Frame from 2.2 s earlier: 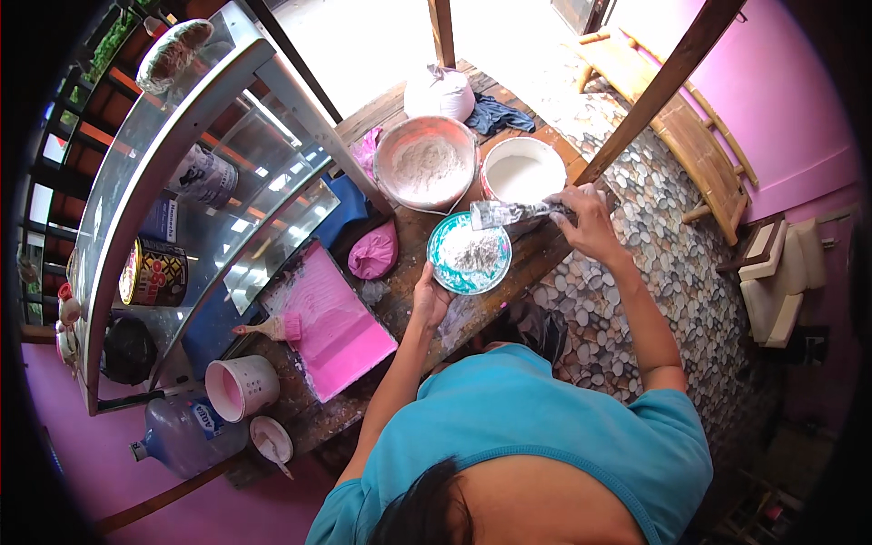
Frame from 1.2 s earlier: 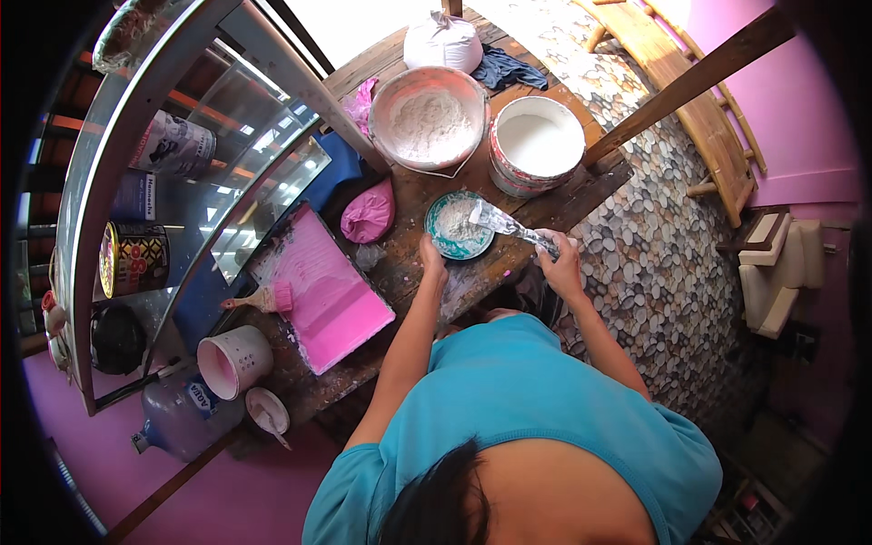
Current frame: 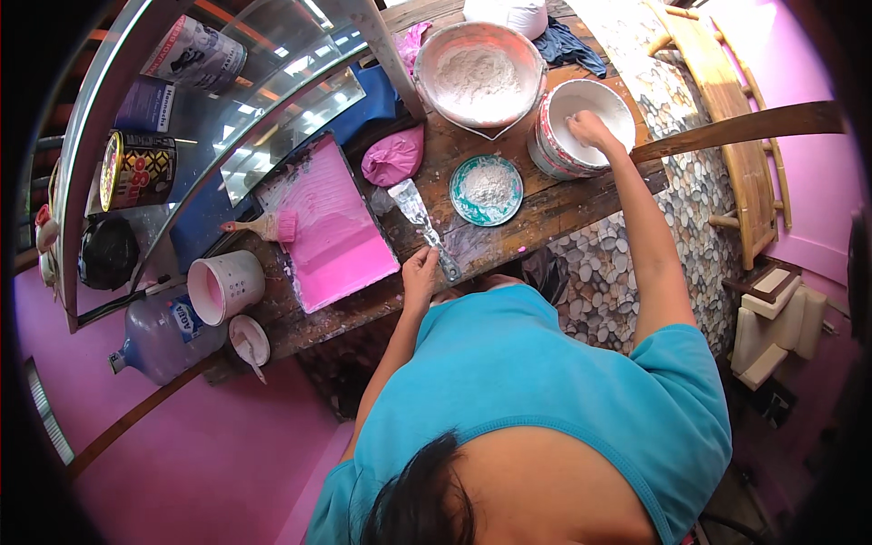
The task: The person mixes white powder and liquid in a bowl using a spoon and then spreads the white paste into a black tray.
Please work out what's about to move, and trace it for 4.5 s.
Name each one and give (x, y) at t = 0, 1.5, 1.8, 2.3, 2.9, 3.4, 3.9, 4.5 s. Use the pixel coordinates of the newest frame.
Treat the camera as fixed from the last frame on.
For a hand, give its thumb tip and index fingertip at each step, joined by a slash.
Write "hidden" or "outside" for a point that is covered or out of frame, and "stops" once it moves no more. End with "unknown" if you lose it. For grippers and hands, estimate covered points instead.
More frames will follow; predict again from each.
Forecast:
metal putty knife: (425, 228) (426, 239) (430, 236) (429, 234) (429, 235) (429, 243) (434, 242) (455, 236)
left hand: (436, 248)/(444, 257) (434, 258)/(441, 269) (437, 256)/(444, 267) (438, 256)/(446, 263) (438, 258)/(446, 260) (436, 264)/(440, 276) (442, 264)/(448, 273) (458, 259)/(460, 272)
right hand: (567, 120)/(573, 132) (494, 167)/(489, 175) (503, 165)/(507, 173) (568, 123)/(566, 132) (575, 114)/(563, 121) (504, 167)/(495, 177) (493, 179)/(491, 175) (581, 121)/(587, 123)

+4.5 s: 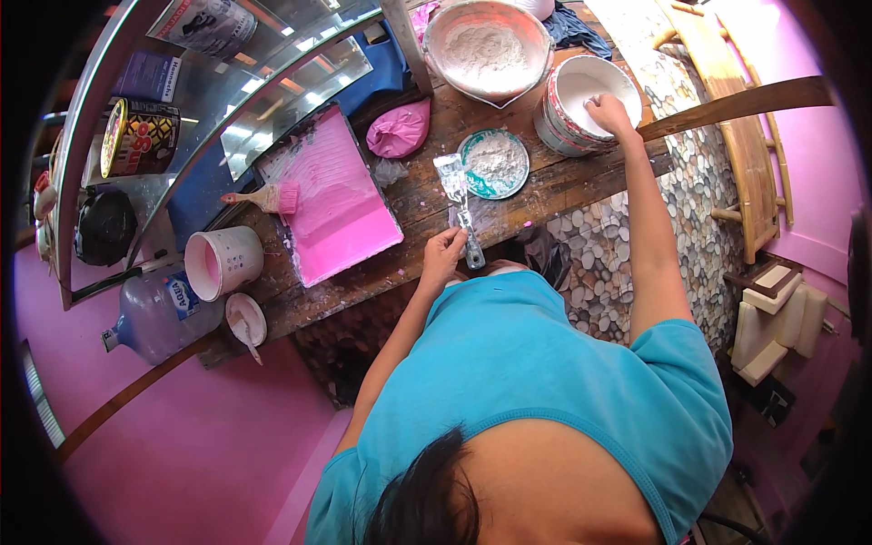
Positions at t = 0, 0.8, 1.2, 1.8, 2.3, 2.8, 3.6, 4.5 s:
teal bowl of white powder: (493, 163) (493, 163) (493, 163) (493, 163) (493, 163) (493, 163) (487, 165) (477, 190)
metal putty knife: (461, 207) (449, 212) (452, 213) (449, 213) (442, 219) (461, 210) (530, 167) (536, 190)
left hand: (464, 230)/(465, 245) (456, 237)/(464, 240) (457, 236)/(462, 245) (455, 236)/(464, 242) (451, 240)/(459, 247) (468, 234)/(475, 240) (450, 166)/(449, 161) (444, 200)/(444, 193)
right hand: (584, 99)/(591, 102) (576, 97)/(569, 106) (580, 97)/(576, 105) (574, 84)/(562, 93) (505, 137)/(497, 145) (496, 177)/(495, 173) (532, 184)/(537, 177) (526, 190)/(529, 186)

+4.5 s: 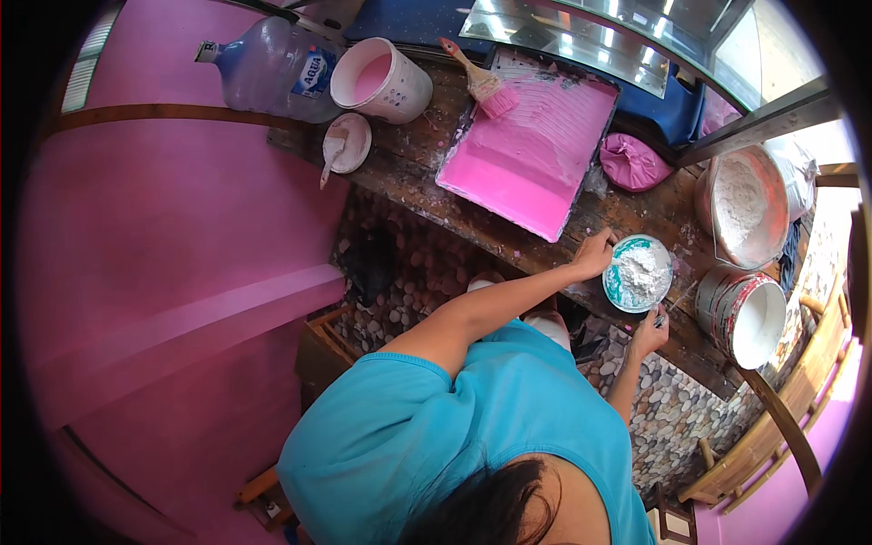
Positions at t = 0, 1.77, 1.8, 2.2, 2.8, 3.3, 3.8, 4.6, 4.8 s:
teal bowl of white powder: (638, 272) (365, 179) (365, 179) (364, 185) (368, 195) (369, 195) (365, 205) (372, 201) (372, 202)
metal putty knife: (659, 313) (394, 194) (397, 195) (399, 205) (381, 200) (376, 195) (398, 199) (366, 195) (369, 204)
left hand: (608, 246)/(612, 241) (344, 173)/(370, 165) (344, 173)/(370, 165) (342, 174)/(371, 168) (348, 178)/(375, 175) stops
right hand: (656, 307)/(659, 305) (402, 211)/(410, 186) (406, 212)/(412, 189) (410, 219)/(413, 201) (390, 216)/(391, 196) (392, 217)/(389, 194) (408, 212)/(409, 192) (377, 210)/(377, 190) (380, 219)/(381, 197)

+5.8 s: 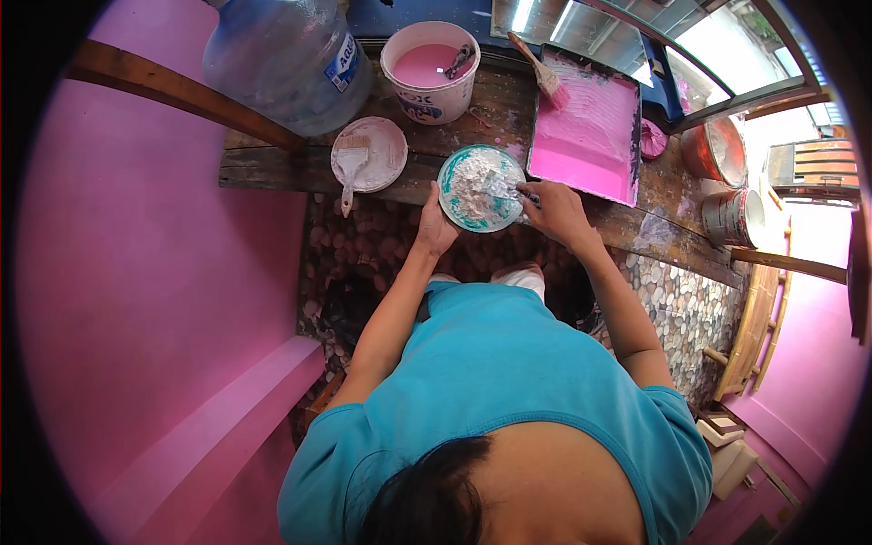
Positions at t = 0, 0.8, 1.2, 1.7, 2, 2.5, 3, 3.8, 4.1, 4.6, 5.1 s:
metal putty knife: (512, 191) (507, 184) (516, 190) (511, 196) (515, 192) (518, 200) (540, 195) (527, 189) (526, 170) (520, 185) (510, 159)
right hand: (528, 204)/(526, 188) (525, 199)/(524, 183) (534, 204)/(531, 187) (529, 209)/(528, 191) (536, 208)/(534, 190) (538, 214)/(536, 197) (556, 208)/(556, 191) (544, 200)/(539, 181) (555, 187)/(551, 168) (547, 195)/(537, 181) (534, 171)/(523, 155)

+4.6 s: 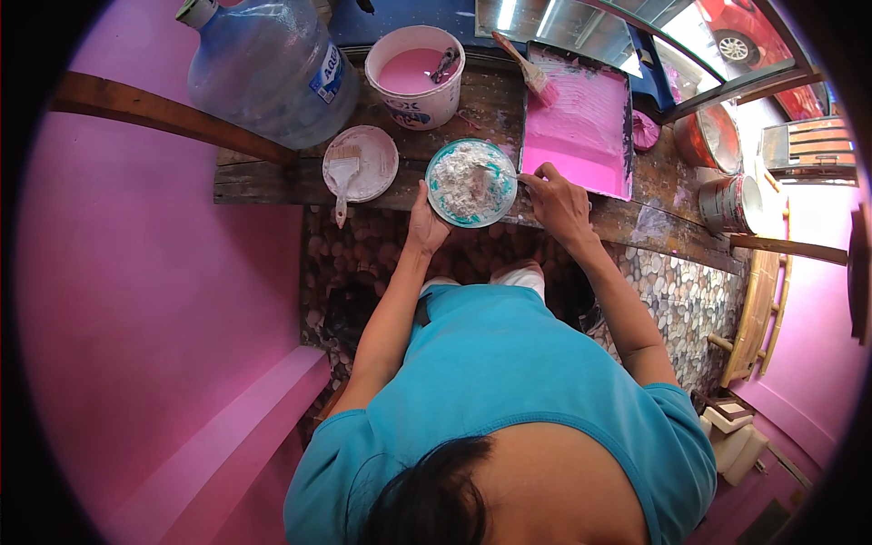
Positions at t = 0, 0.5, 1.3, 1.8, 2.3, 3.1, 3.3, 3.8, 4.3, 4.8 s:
teal bowl of white powder: (471, 183) (474, 185) (528, 178) (650, 212) (658, 216) (668, 214) stops
metal putty knife: (510, 183) (498, 158) (571, 183) (684, 248) (701, 244) (688, 235) (694, 211) (683, 205) (685, 209) (682, 217)
left hand: (424, 179)/(452, 170) (427, 181)/(455, 171) (471, 162)/(501, 160) (613, 183)/(627, 189) (627, 198)/(634, 201) (636, 227)/(626, 220) (640, 221)/(632, 211) (636, 214)/(627, 205) (638, 211)/(631, 198) (634, 211)/(630, 197)
right hand: (537, 190)/(526, 177) (523, 168)/(511, 153) (588, 206)/(589, 193) (675, 272)/(689, 259) (696, 266)/(704, 254) (686, 245)/(694, 237) (693, 229)/(700, 225) (685, 222)/(686, 215) (687, 227)/(688, 220) (684, 232)/(684, 222)

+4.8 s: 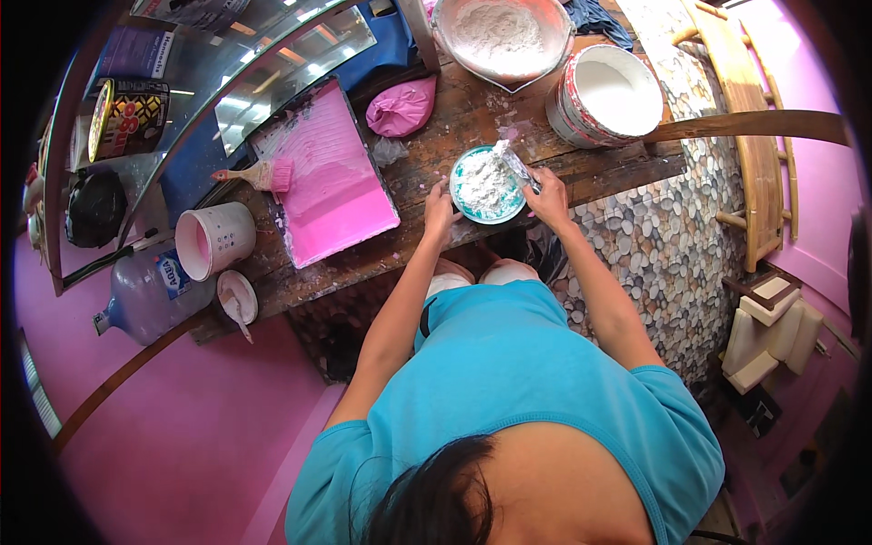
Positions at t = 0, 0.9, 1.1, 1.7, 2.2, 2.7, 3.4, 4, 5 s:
metal putty knife: (518, 166) (527, 178) (514, 184) (512, 191) stops
white-handled paintbrush: (237, 315) (237, 315) (237, 315) (237, 315) (237, 315) (236, 331) (226, 361) (222, 372) (212, 402)
round white plastic lid: (237, 297) (237, 297) (237, 297) (237, 297) (237, 297) (236, 298) (218, 345) (240, 338) (243, 369)
left hand: (450, 198)/(449, 179) (451, 206)/(442, 191) (452, 226)/(445, 207) (338, 316)/(331, 312) (256, 328)/(245, 330) (262, 347)/(259, 347) (256, 360)/(257, 357) (251, 360)/(252, 367) (243, 389)/(243, 399)
right hand: (529, 184)/(529, 168) (545, 201)/(543, 173) (532, 200)/(523, 171) (534, 190)/(522, 169) (310, 295)/(302, 289) (258, 286)/(264, 274) (243, 355)/(236, 354) (265, 355)/(257, 349) (243, 321)/(236, 318)

